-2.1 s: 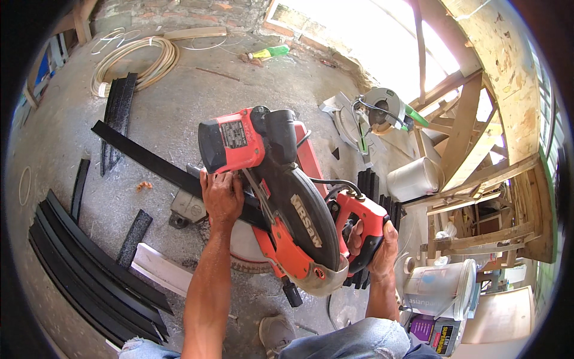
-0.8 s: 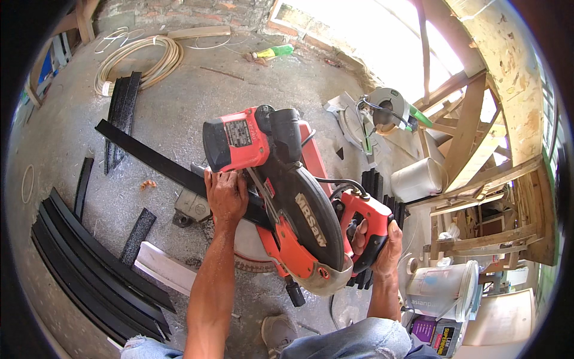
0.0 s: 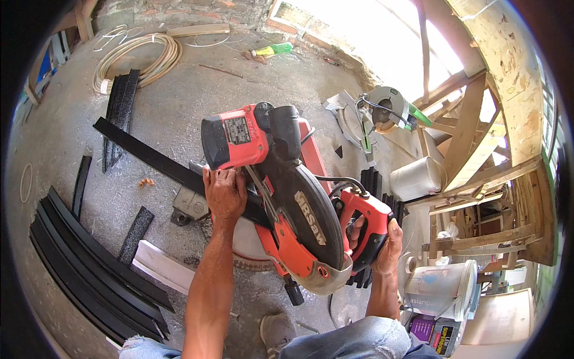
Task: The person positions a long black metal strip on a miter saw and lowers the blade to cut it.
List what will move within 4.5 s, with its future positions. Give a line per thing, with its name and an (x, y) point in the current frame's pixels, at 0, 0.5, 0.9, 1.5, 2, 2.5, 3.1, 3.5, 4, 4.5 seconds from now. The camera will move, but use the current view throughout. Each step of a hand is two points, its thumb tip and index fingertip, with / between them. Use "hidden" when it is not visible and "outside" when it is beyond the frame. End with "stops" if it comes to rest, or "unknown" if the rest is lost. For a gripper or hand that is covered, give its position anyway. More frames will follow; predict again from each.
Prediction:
right hand: (397, 220)/(362, 219) (396, 222)/(362, 225) (397, 222)/(362, 227) stops

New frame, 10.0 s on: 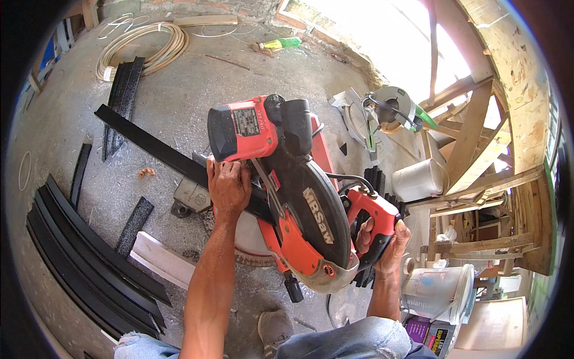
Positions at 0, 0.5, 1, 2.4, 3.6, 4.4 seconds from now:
right hand: (407, 222)/(368, 227) (406, 224)/(368, 224) (414, 229)/(370, 220) (410, 213)/(374, 216) (410, 216)/(369, 228) (407, 217)/(370, 229)

